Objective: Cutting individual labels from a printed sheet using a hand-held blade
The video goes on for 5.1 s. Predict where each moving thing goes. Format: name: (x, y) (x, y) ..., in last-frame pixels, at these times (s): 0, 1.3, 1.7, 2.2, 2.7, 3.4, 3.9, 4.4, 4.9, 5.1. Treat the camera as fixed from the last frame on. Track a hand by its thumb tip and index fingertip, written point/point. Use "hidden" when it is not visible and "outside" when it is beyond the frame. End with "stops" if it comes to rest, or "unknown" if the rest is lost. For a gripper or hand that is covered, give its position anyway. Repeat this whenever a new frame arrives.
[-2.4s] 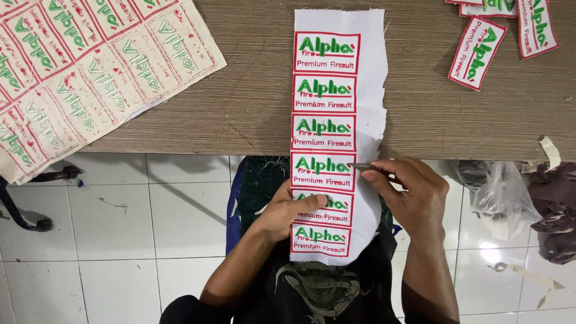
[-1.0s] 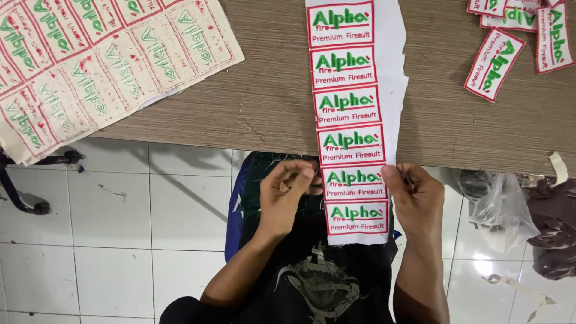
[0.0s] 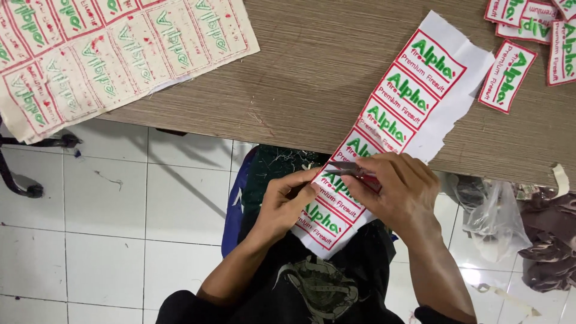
white fabric strip of Alpha labels: (388, 140) (365, 108) (368, 116) (371, 115) (373, 110) (376, 112) stops
left hand: (321, 189)/(328, 173) (332, 184)/(329, 162) (330, 185)/(331, 172) (315, 173)/(320, 171) (324, 177)/(320, 167) (317, 171)/(317, 167) (325, 180)/(314, 157) (332, 177)/(327, 160) (329, 176)/(320, 161) (324, 172)/(315, 161)
right hand: (340, 172)/(357, 159) (346, 179)/(361, 171) (340, 178)/(353, 173) (334, 177)/(351, 167) (334, 168)/(351, 162) (335, 174)/(354, 168) (335, 165)/(354, 160) (332, 165)/(350, 160) (334, 165)/(351, 160) (338, 168)/(356, 164)

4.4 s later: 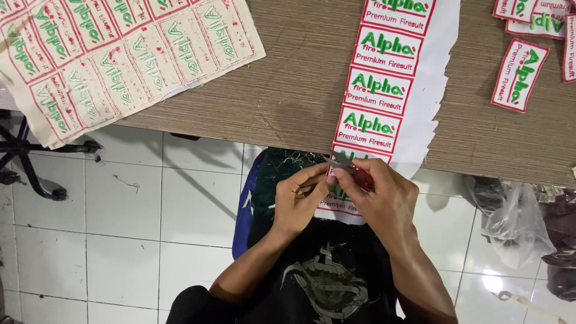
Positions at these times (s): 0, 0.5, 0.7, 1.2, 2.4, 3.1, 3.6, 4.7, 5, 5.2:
red-handled thread snips: (354, 170) (355, 170) (356, 171) (354, 170) (363, 184) (350, 188) (359, 188) (344, 194) (360, 193) (344, 208)
left hand: (337, 178)/(333, 162) (334, 178)/(325, 163) (329, 174)/(320, 163) (330, 177)/(321, 163) (321, 180)/(326, 175) (321, 192)/(327, 180) (319, 186)/(318, 163) (320, 202)/(315, 173) (318, 193)/(318, 176) (305, 181)/(312, 177)
right hand: (337, 167)/(355, 162) (339, 167)/(356, 162) (343, 170)/(361, 166) (339, 167)/(357, 162) (347, 185)/(364, 177) (340, 190)/(355, 181) (348, 190)/(358, 175) (335, 197)/(347, 185) (345, 198)/(360, 181) (320, 212)/(344, 192)

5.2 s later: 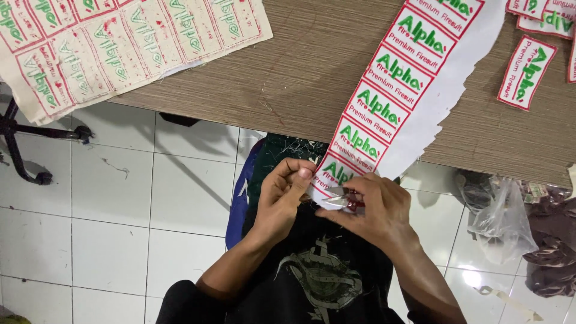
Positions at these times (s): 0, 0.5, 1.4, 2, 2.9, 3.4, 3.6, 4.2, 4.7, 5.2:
white fabric strip of Alpha labels: (399, 99) (399, 89) (396, 94) (396, 97) (395, 98) (394, 98) (394, 93) (391, 85) (391, 81) (393, 81)
red-handled thread snips: (347, 199) (348, 181) (348, 183) (350, 187) (340, 189) (414, 184) (388, 190) (389, 184) (387, 193) (371, 187)
left hand: (307, 170)/(314, 167) (309, 174)/(302, 156) (312, 181)/(300, 156) (316, 185)/(302, 163) (313, 187)/(299, 152) (297, 167)/(296, 157) (302, 170)/(306, 162) (287, 170)/(272, 162) (332, 171)/(308, 178) (340, 177)/(330, 158)
right hand: (321, 202)/(348, 182) (336, 206)/(345, 169) (335, 188)/(354, 176) (334, 189)/(353, 179) (331, 190)/(346, 184) (398, 180)/(394, 176) (358, 182)/(368, 198) (368, 172)/(368, 187) (383, 197)/(391, 184) (359, 181)/(375, 174)

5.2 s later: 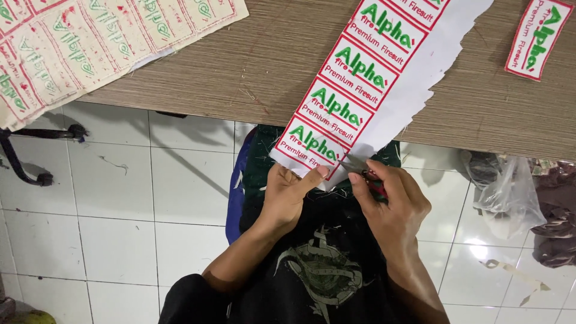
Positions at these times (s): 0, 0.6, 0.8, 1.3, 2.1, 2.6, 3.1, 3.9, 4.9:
red-handled thread snips: (366, 176) (365, 176) (361, 174) (363, 174) (359, 175) (367, 178) (367, 178) (357, 178) (366, 196)
left hand: (331, 168)/(320, 147) (330, 177)/(318, 160) (329, 172)/(318, 155) (340, 166)/(328, 153) (329, 166)/(321, 153) (330, 167)/(328, 160) (335, 169)/(329, 166) (331, 175)/(323, 163) (326, 191)/(326, 176)
right hand: (353, 171)/(370, 162) (351, 171)/(367, 166) (346, 173)/(363, 165) (351, 175)/(361, 171) (349, 174)/(363, 167) (354, 176)/(364, 168) (352, 177)/(367, 169) (343, 180)/(357, 170) (353, 194)/(366, 185)

